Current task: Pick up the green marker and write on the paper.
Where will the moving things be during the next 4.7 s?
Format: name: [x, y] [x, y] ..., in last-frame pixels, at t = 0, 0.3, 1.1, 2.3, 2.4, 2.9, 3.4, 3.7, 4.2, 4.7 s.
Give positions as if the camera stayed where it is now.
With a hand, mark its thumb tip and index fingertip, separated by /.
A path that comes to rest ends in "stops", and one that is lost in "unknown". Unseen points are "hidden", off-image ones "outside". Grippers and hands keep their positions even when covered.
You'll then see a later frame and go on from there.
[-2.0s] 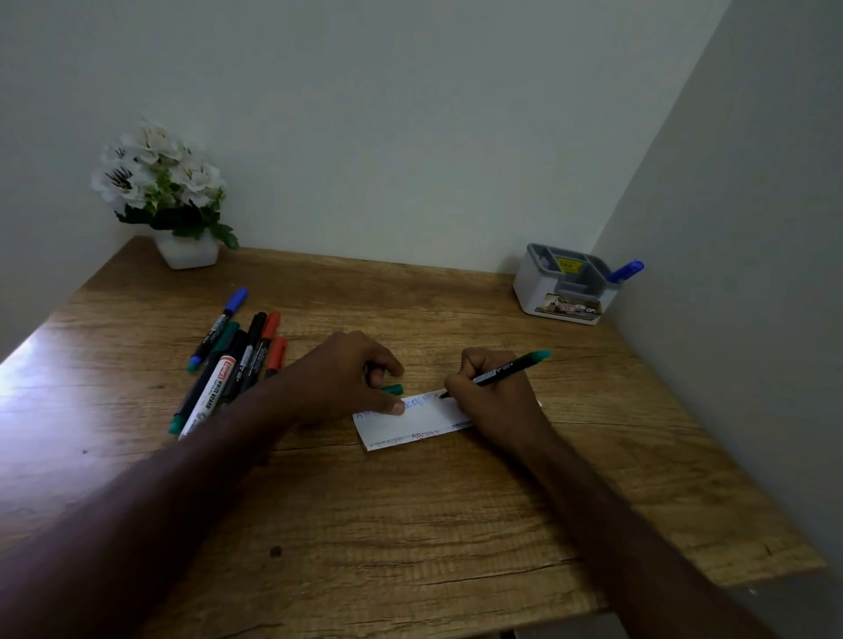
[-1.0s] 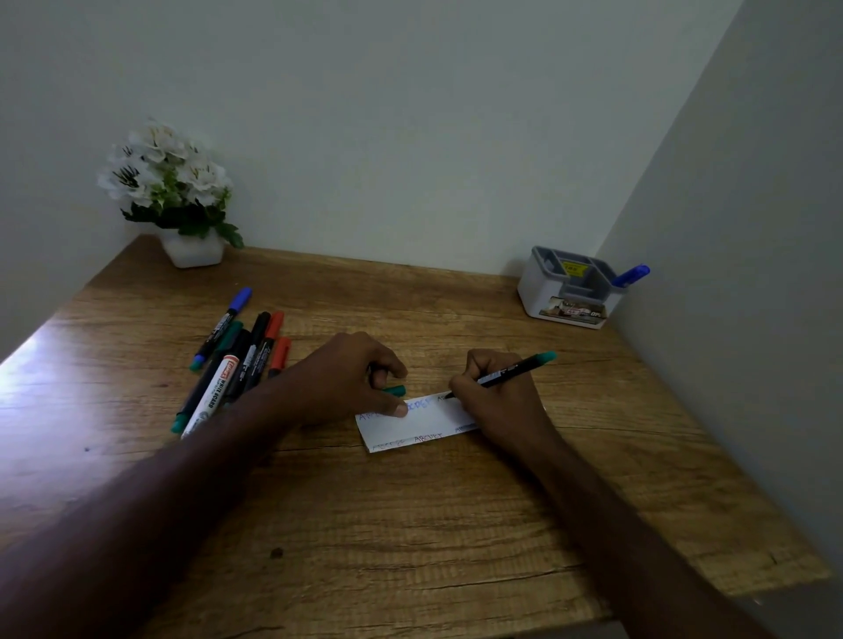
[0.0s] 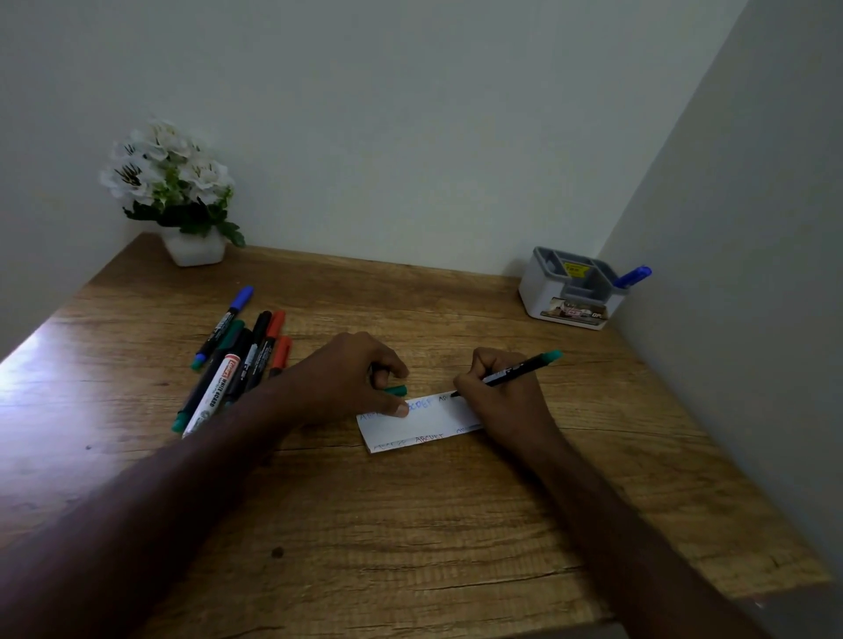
green marker with black barrel: [508, 374] [508, 375] [512, 373] [516, 372] [517, 371] [512, 384] [509, 382] [486, 385] [487, 387] [531, 323]
green marker cap: [396, 390] [397, 391] [396, 390] [397, 390] [397, 391] [395, 392] [419, 373] [432, 380] [462, 367] [490, 354]
left hand: [408, 406]/[412, 366] [408, 405]/[412, 367] [408, 406]/[412, 368] [407, 405]/[413, 367] [408, 405]/[412, 367] [394, 392]/[399, 382] [418, 375]/[425, 373] [428, 380]/[436, 379] [437, 392]/[445, 387] [453, 331]/[450, 337]
right hand: [459, 379]/[473, 395] [458, 378]/[476, 393] [462, 375]/[476, 388] [468, 375]/[485, 389] [470, 374]/[486, 387] [475, 370]/[466, 374] [470, 375]/[469, 387] [450, 378]/[457, 384] [444, 382]/[459, 392] [512, 334]/[495, 326]

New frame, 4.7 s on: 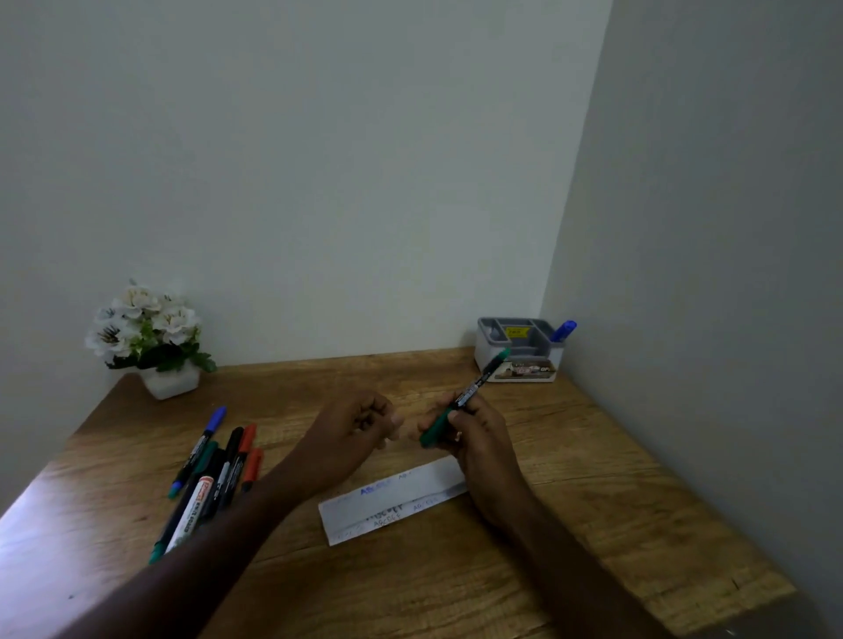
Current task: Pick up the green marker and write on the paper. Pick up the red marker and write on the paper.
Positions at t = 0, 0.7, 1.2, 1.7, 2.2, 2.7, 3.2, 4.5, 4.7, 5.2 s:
green marker with black barrel: [468, 395] [567, 308] [558, 323] [551, 328] stops
green marker cap: [435, 431] [586, 287] [572, 303] [558, 319] stops
red marker with black barrel: [246, 486] [246, 486] [246, 486] [246, 486] [208, 531] [241, 470] [289, 410] [455, 424] [462, 429] [462, 436]
red marker cap: [252, 466] [252, 466] [252, 466] [252, 466] [259, 462] [266, 458] [276, 435] [372, 457] [375, 475] [377, 480]
left hand: [397, 417]/[396, 422] [513, 341]/[502, 352] [481, 351]/[471, 363] [322, 395]/[305, 411] [236, 452]/[258, 451] [259, 448]/[273, 440] [278, 442]/[280, 445] [382, 461]/[382, 457] [387, 477]/[385, 467] [385, 481]/[380, 445]
right hand: [451, 409]/[434, 405] [572, 297]/[578, 293] [552, 303]/[565, 306] [351, 417]/[355, 420] [241, 493]/[232, 487] [247, 469]/[262, 453] [294, 417]/[286, 419] [426, 439]/[431, 445] [432, 437]/[432, 450] [435, 451]/[445, 463]

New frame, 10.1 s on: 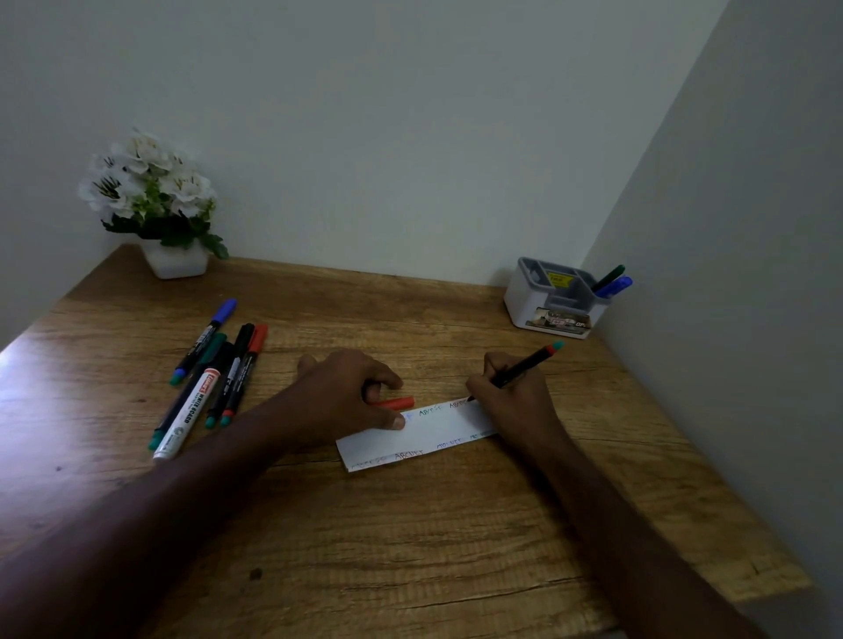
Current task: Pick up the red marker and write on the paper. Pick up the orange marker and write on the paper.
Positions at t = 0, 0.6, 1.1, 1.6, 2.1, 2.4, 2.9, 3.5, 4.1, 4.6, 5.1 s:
red marker with black barrel: [516, 372] [539, 373] [505, 381] [486, 385] [469, 391] [463, 396] [506, 325] [648, 247] hidden hidden hidden
red marker cap: [395, 403] [395, 403] [400, 376] [404, 385] [417, 398] [417, 405] [491, 372] [678, 249] hidden hidden hidden
left hand: [409, 410]/[404, 370] [407, 405]/[397, 378] [401, 376]/[407, 369] [419, 390]/[420, 381] [423, 411]/[428, 397] [429, 412]/[428, 405] [420, 366]/[419, 350] [533, 305]/[526, 304] [524, 300]/[520, 298] [329, 317]/[328, 319] [193, 337]/[195, 347]
right hand: [472, 379]/[489, 392] [490, 364]/[492, 373] [470, 373]/[472, 382] [453, 381]/[463, 386] [430, 398]/[439, 399] [424, 405]/[437, 412] [503, 333]/[482, 328] [656, 241]/[654, 243] [610, 242]/[617, 248] [338, 318]/[353, 329] [237, 353]/[240, 360]

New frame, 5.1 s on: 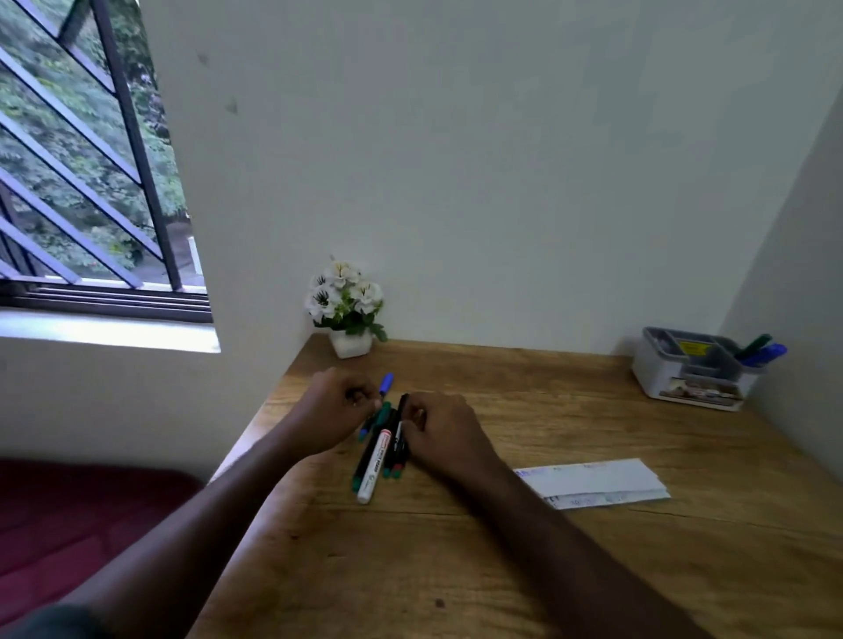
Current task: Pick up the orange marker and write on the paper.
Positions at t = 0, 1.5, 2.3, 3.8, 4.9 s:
orange marker with black barrel: [400, 448] [659, 392] [678, 453] stops
left hand: [376, 404]/[378, 412] [558, 437]/[540, 457] [580, 492]/[591, 469] [586, 501]/[592, 474] [581, 504]/[592, 474]
right hand: [405, 417]/[406, 423] [649, 393]/[628, 371] [624, 454]/[634, 464] stops

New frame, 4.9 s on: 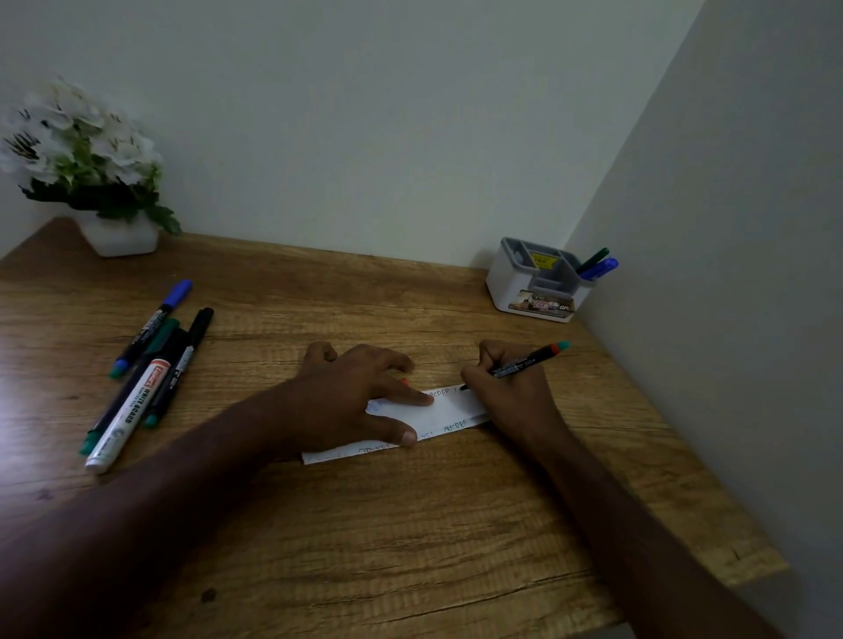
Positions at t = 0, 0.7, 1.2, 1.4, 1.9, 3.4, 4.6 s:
orange marker with black barrel: [515, 368] [517, 365] [524, 363] [527, 362] [527, 362] [533, 365] [534, 360]
right hand: [465, 369]/[479, 384] [467, 369]/[481, 383] [475, 366]/[490, 378] [477, 366]/[491, 378] [476, 367]/[493, 378] [483, 370]/[501, 382] [488, 364]/[506, 376]

